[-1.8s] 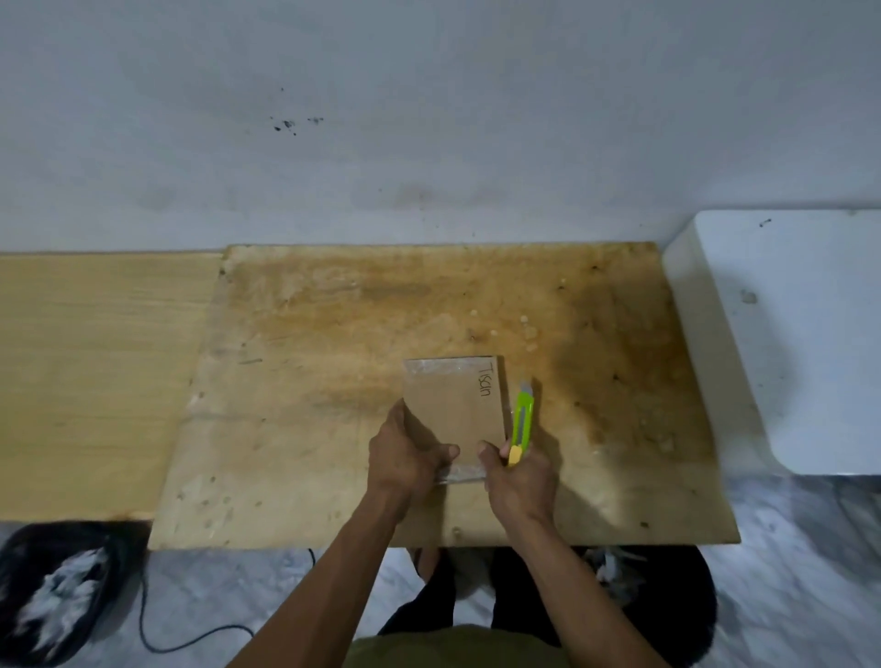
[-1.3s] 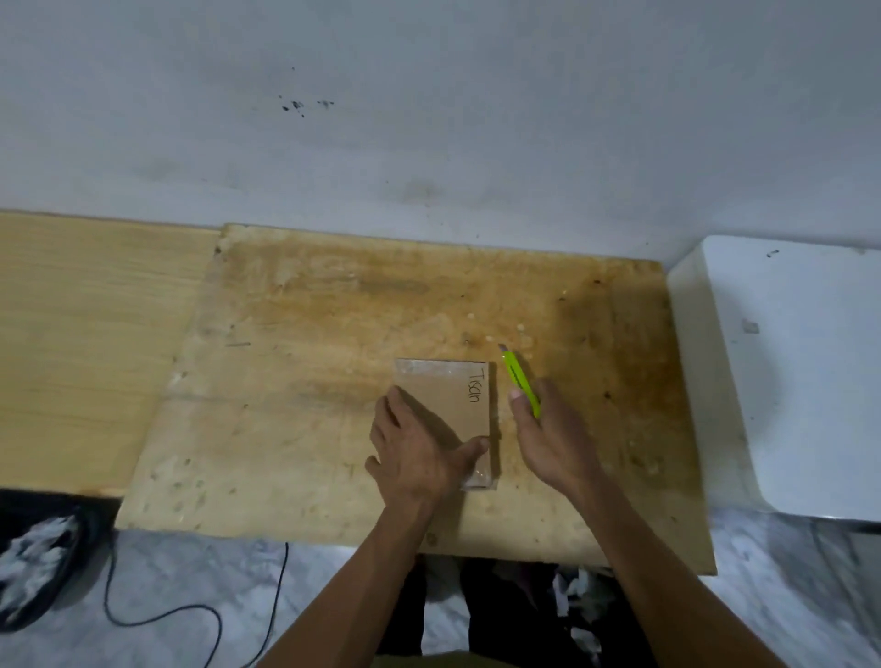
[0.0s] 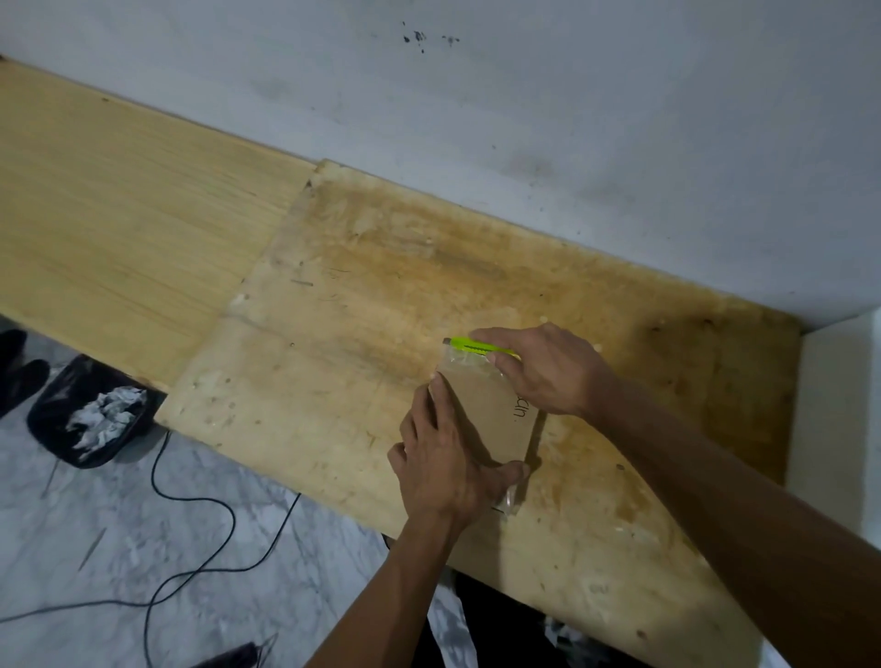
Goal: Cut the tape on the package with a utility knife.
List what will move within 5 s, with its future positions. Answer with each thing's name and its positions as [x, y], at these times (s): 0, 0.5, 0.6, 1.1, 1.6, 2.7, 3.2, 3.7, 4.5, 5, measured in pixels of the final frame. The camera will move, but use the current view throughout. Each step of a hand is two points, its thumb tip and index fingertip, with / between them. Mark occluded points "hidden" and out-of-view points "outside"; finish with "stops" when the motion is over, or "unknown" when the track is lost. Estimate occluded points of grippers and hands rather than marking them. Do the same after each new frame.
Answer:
green and yellow utility knife: [483, 347] [484, 348] [484, 346] [479, 347] [483, 350] [546, 374] [555, 375] [579, 382] [613, 392] [591, 473]
right hand: [492, 346]/[470, 325] [496, 342]/[473, 323] [498, 341]/[474, 322] [495, 342]/[468, 322] [501, 344]/[474, 325] [559, 367]/[533, 351] [568, 372]/[541, 350] [593, 381]/[562, 361] [622, 403]/[615, 389] [578, 469]/[591, 491]

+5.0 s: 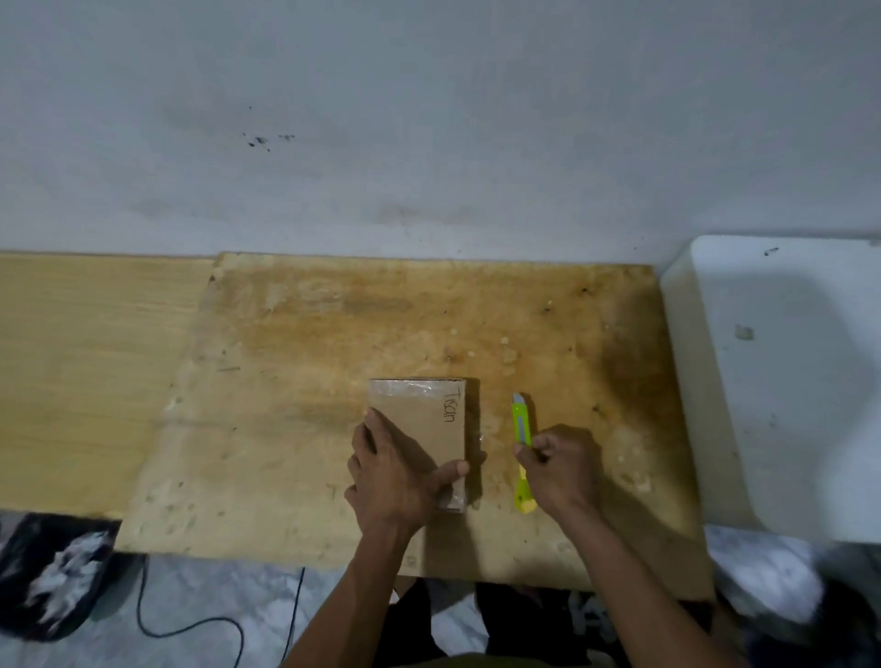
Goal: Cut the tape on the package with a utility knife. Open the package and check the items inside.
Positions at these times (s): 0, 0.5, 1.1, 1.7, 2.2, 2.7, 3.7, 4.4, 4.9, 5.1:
small brown cardboard box: [420, 438] [418, 440] [423, 446] [412, 446] [403, 444] stops
green and yellow utility knife: [523, 448] [516, 465] [493, 468] stops
left hand: [471, 460]/[366, 408] [449, 466]/[372, 406] [441, 463]/[406, 368] [382, 440]/[358, 413] [366, 452]/[349, 401] [338, 432]/[344, 413] [300, 450]/[313, 442] [363, 494]/[347, 442] [359, 473]/[345, 416] [368, 474]/[339, 417]
right hand: [514, 448]/[527, 463] [516, 460]/[529, 474] [478, 478]/[500, 470] [459, 433]/[478, 417] [459, 465]/[462, 446] [472, 468]/[470, 442] [431, 459]/[466, 442] [414, 504]/[461, 454] [423, 476]/[460, 451] [453, 454]/[466, 459]

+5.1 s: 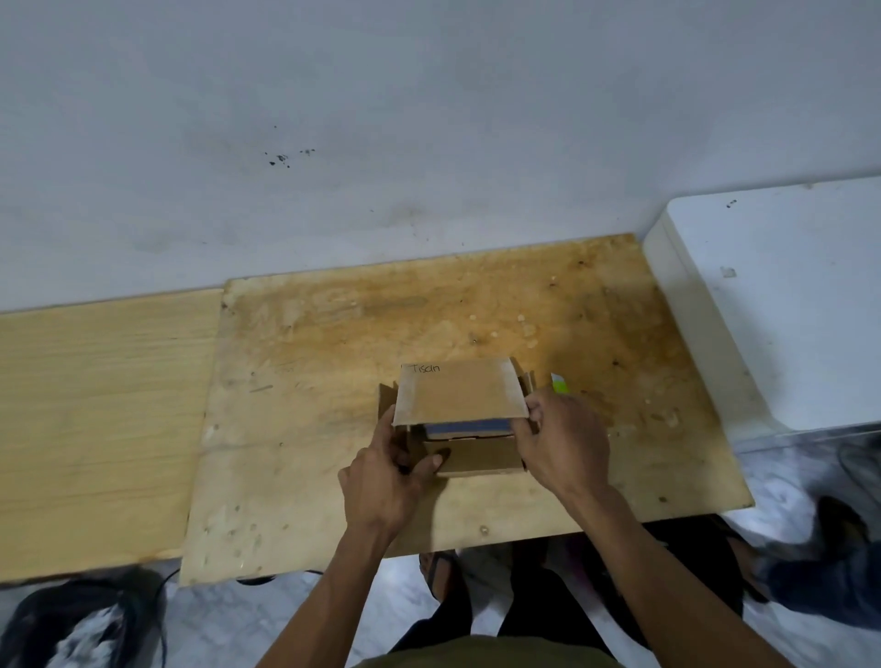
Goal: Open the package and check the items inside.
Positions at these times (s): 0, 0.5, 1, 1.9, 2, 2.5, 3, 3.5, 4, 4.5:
small brown cardboard box: [461, 416] [457, 409] [460, 389] [462, 388] [461, 387] [457, 400] [458, 412] [456, 397] [456, 393] [459, 388]
left hand: [440, 449]/[397, 404] [432, 463]/[390, 412] [423, 364]/[402, 322] [445, 371]/[414, 333] [452, 385]/[428, 351] [449, 517]/[455, 468] [433, 532]/[432, 512] [433, 459]/[424, 452] [438, 447]/[375, 417] [431, 448]/[405, 418]
right hand: [513, 415]/[526, 417] [510, 315]/[514, 306] [508, 290]/[512, 286] [484, 349]/[481, 326] [476, 383]/[470, 352] [492, 509]/[485, 472] [504, 535]/[495, 496] [490, 464]/[500, 464] [485, 457]/[518, 410] [491, 447]/[534, 385]

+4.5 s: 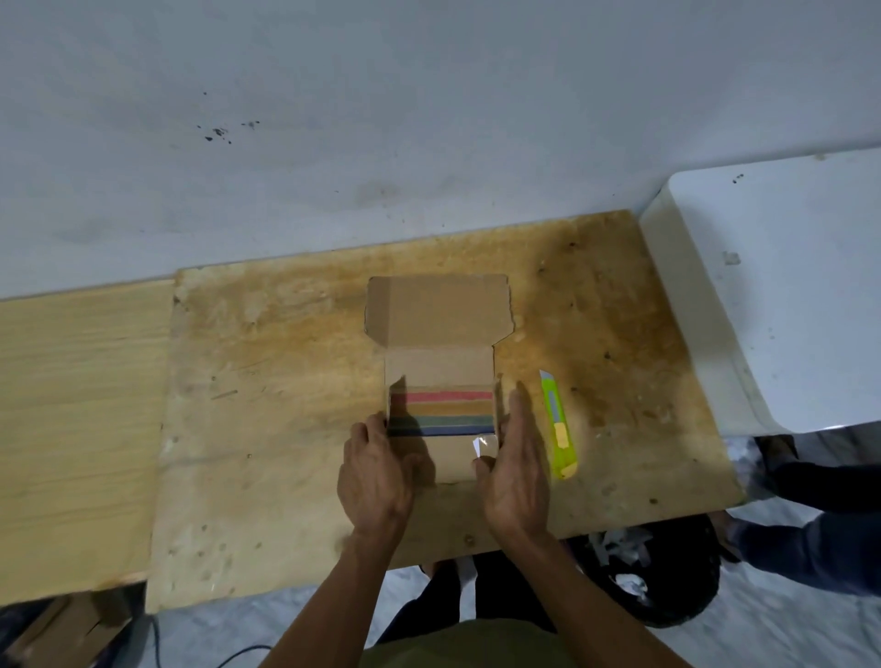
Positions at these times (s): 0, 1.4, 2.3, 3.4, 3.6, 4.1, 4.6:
small brown cardboard box: [440, 393] [440, 393] [427, 437] [438, 462] [439, 466] [449, 467] [456, 464]
left hand: [412, 457]/[383, 425] [420, 416]/[385, 352] [386, 424]/[390, 399] [402, 461]/[381, 411] [406, 464]/[380, 419] [417, 461]/[387, 450] [421, 463]/[388, 441]
right hand: [476, 457]/[522, 391] [457, 416]/[486, 355] [495, 409]/[474, 383] [488, 445]/[506, 412] [487, 449]/[518, 418] [486, 445]/[507, 439] [493, 440]/[492, 443]

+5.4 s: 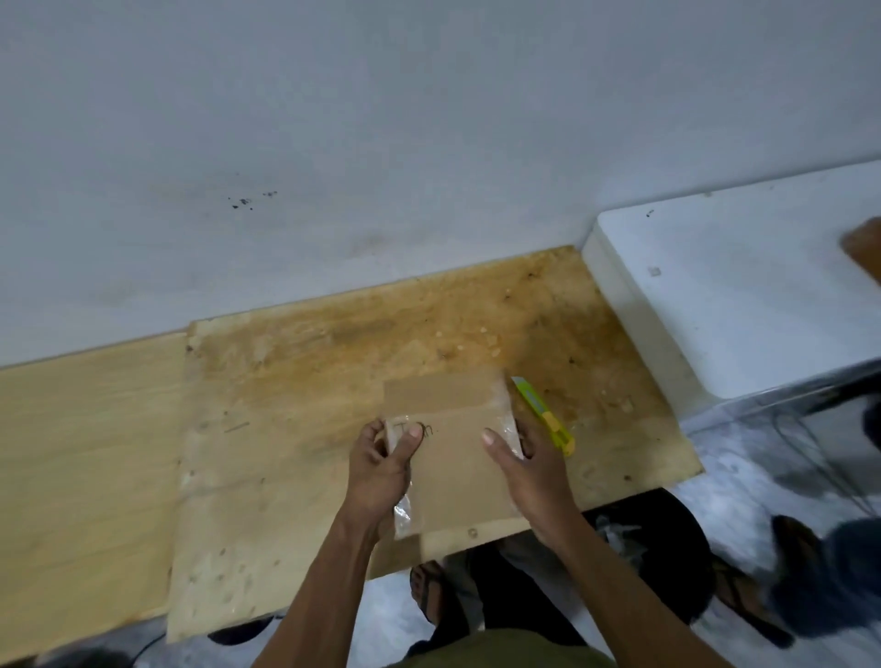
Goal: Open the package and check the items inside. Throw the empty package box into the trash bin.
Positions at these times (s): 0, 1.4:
small brown cardboard box: [452, 452] [812, 624]
left hand: [421, 430]/[409, 423] [803, 591]/[767, 567]
right hand: [483, 433]/[493, 410] [873, 643]/[868, 652]

